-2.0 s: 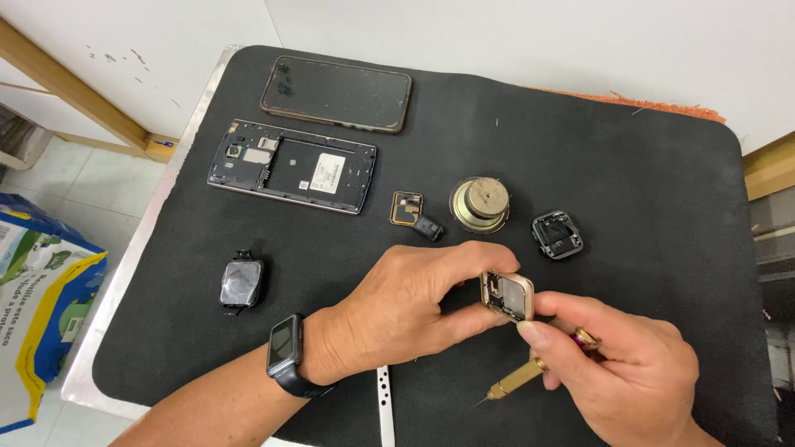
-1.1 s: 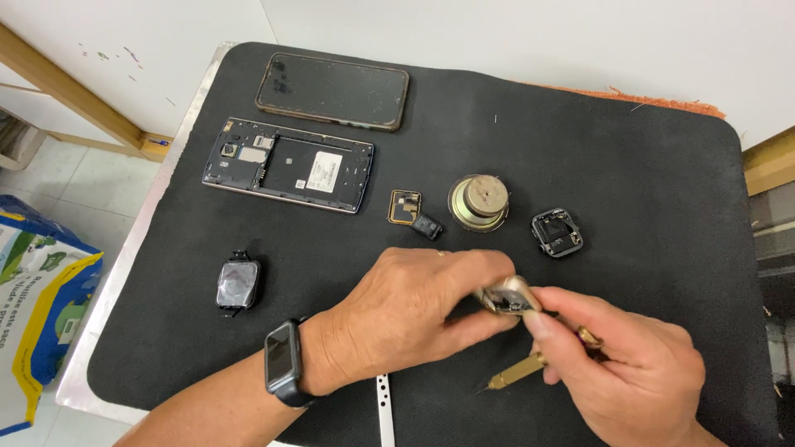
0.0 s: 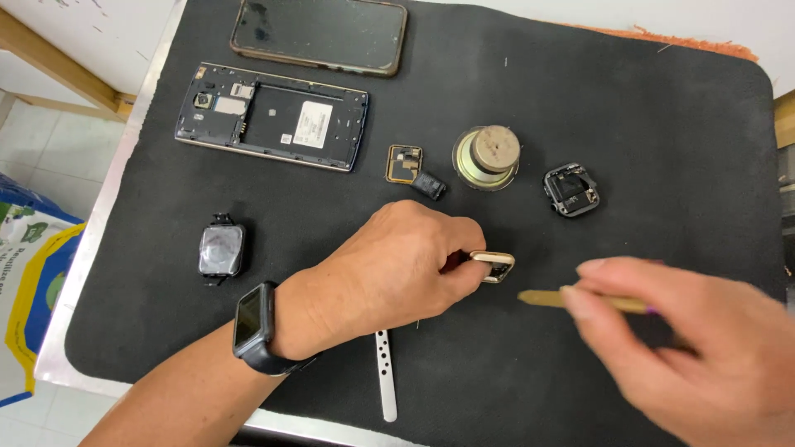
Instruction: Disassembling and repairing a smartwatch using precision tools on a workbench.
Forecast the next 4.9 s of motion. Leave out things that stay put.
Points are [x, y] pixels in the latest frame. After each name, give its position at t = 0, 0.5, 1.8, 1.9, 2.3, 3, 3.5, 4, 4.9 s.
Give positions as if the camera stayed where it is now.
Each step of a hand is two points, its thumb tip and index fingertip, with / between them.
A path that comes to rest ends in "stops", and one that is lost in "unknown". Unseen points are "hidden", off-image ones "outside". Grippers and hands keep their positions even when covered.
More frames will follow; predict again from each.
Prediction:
gold precision screwdriver: [596, 302] [575, 292] [573, 295] [569, 302] [534, 266] [539, 271] [555, 277] stops
left hand: [478, 260]/[447, 273] [480, 256]/[454, 269] [483, 254]/[460, 266] [483, 253]/[462, 266] [480, 249]/[457, 268] [480, 246]/[439, 264] stops
right hand: [576, 293]/[595, 265] [559, 264]/[576, 260] [557, 265]/[574, 257] [544, 272]/[566, 270] [503, 276]/[476, 282] [518, 250]/[488, 248] [522, 250]/[512, 235] [523, 264]/[497, 241] [515, 253]/[515, 229]

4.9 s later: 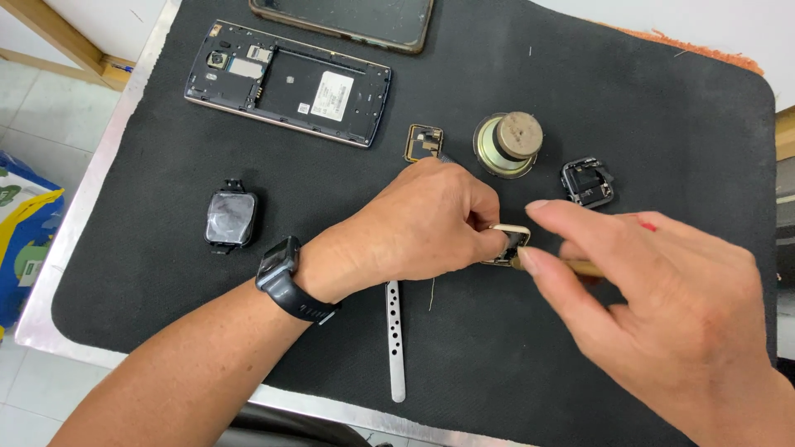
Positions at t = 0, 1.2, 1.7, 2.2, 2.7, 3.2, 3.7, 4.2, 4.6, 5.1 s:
gold precision screwdriver: [578, 267] [589, 265] [585, 265] [582, 266] [590, 269] [590, 271] [590, 262] [595, 264] [589, 273] [588, 278]
left hand: [498, 237]/[459, 248] [515, 229]/[480, 251] [519, 227]/[465, 251] [514, 225]/[462, 250] [517, 226]/[460, 248] [519, 226]/[465, 250] [516, 233]/[472, 255] [519, 238]/[477, 255] [517, 235]/[463, 251] [521, 239]/[476, 256]
right hand: [540, 239]/[545, 214] [552, 243]/[549, 208] [538, 252]/[553, 206] [558, 253]/[545, 213] [576, 251]/[555, 215] [590, 259]/[562, 202] [563, 238]/[563, 194] [553, 236]/[554, 197] [562, 249]/[544, 203] [534, 269]/[556, 189]

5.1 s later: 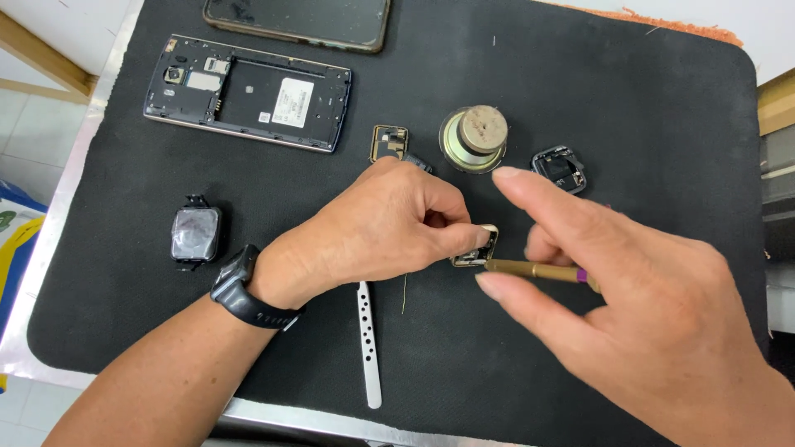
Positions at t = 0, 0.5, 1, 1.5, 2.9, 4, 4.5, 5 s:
gold precision screwdriver: [550, 272] [552, 254] [687, 226] [571, 235] [565, 238] [570, 242] [564, 243] [575, 236]
left hand: [488, 234]/[444, 254] [488, 232]/[445, 255] [483, 235]/[429, 253] [479, 231]/[464, 247] [471, 231]/[460, 249] [462, 227]/[447, 247] [463, 227]/[450, 248] [462, 223]/[457, 248]
right hand: [500, 264]/[511, 183] [536, 253]/[525, 178] [657, 226]/[754, 88] [552, 241]/[548, 165] [553, 238]/[545, 171] [551, 238]/[548, 175] [545, 240]/[537, 181] [565, 227]/[561, 169]

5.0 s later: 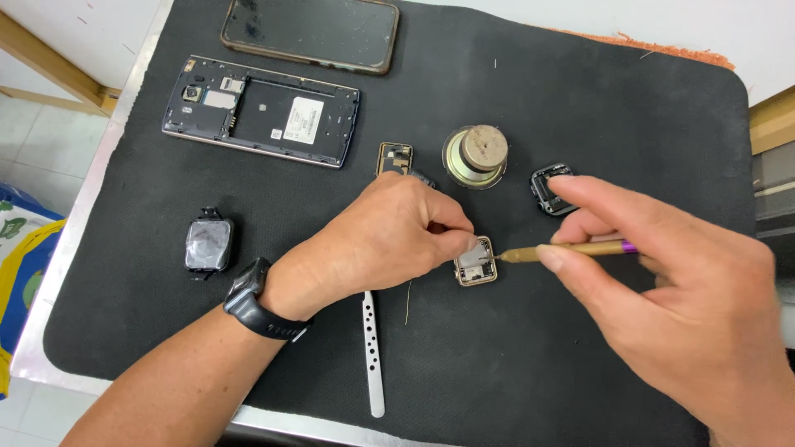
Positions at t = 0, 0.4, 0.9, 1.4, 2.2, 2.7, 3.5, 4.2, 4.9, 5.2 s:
gold smartwatch casing: [475, 261] [476, 266] [476, 266] [476, 266] [476, 266] [476, 266] [480, 273] [488, 290] [496, 295] [502, 285]
gold precision screwdriver: [571, 251] [608, 155] [585, 150] [596, 148] [597, 152] [631, 132] [599, 146] [586, 147] stops
left hand: [464, 237]/[459, 260] [467, 228]/[469, 254] [465, 217]/[469, 235] [465, 217]/[463, 236] [497, 158]/[504, 149] [498, 149]/[479, 165] [478, 301]/[476, 251] [470, 312]/[480, 267] [481, 279]/[455, 297] [485, 273]/[477, 267]
right hand: [562, 242]/[558, 188] [607, 138]/[643, 96] [591, 125]/[603, 102] [603, 121]/[623, 86] [604, 123]/[615, 91] [651, 102]/[663, 75] [614, 122]/[622, 80] [594, 129]/[607, 87] [589, 127]/[600, 89] [590, 122]/[600, 86]

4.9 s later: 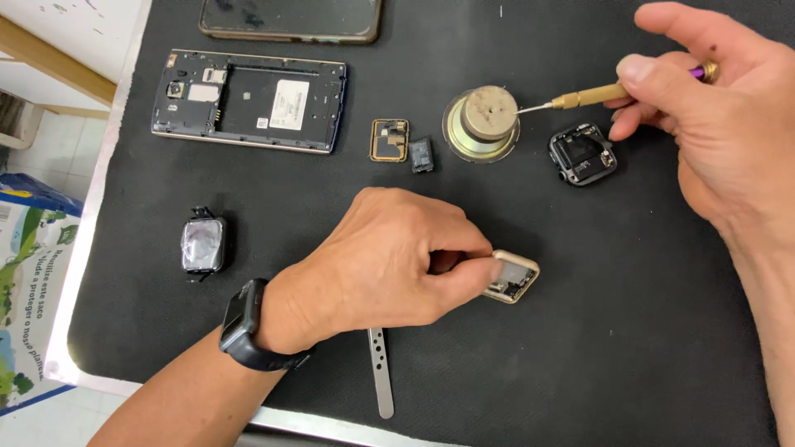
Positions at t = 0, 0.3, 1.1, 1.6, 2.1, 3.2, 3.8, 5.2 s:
gold smartwatch casing: [509, 277] [516, 266] [515, 270] [527, 277] [514, 228] [516, 203] [499, 200] [506, 193]
gold precision screwdriver: [619, 91] [618, 89] [621, 87] [687, 86] [657, 242] [606, 291] [705, 239] [608, 320]
left hand: [492, 260]/[464, 281] [496, 253]/[488, 246] [523, 296]/[478, 255] [523, 300]/[517, 249] [493, 222]/[491, 229] [488, 192]/[504, 189] [487, 202]/[478, 203] [481, 183]/[477, 200]
right hand: [624, 66]/[638, 17] [624, 60]/[637, 13] [620, 65]/[640, 8] [694, 54]/outside [614, 246]/[580, 171] [530, 234]/[562, 279] [668, 173]/[669, 105] [548, 227]/[512, 235]

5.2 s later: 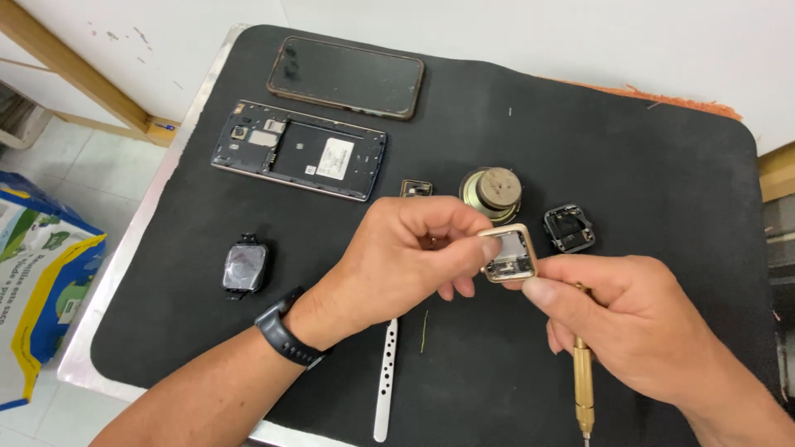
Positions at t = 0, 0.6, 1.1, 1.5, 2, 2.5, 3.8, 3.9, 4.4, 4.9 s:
gold smartwatch casing: [508, 253] [514, 247] [521, 243] [521, 247] [524, 249] [517, 255] [526, 250] [520, 252] stops
gold precision screwdriver: [583, 366] [563, 350] [567, 344] [564, 341] [570, 337] [570, 336] [582, 330] [576, 348] [595, 355] [602, 364]
left hand: [493, 245]/[489, 257] [486, 240]/[510, 230] [478, 244]/[513, 222] [481, 246]/[516, 220] [492, 259]/[528, 236] [488, 273]/[517, 230] [489, 265]/[525, 233] [487, 254]/[524, 239] [486, 252]/[518, 204] [483, 245]/[524, 209]
right hand: [538, 284]/[507, 288] [536, 283]/[521, 283] [548, 275]/[533, 267] [547, 279]/[536, 251] [559, 272]/[554, 241] [554, 273]/[547, 246] [563, 270]/[557, 242] [548, 271]/[539, 294] [539, 258]/[574, 328] [545, 256]/[579, 335]

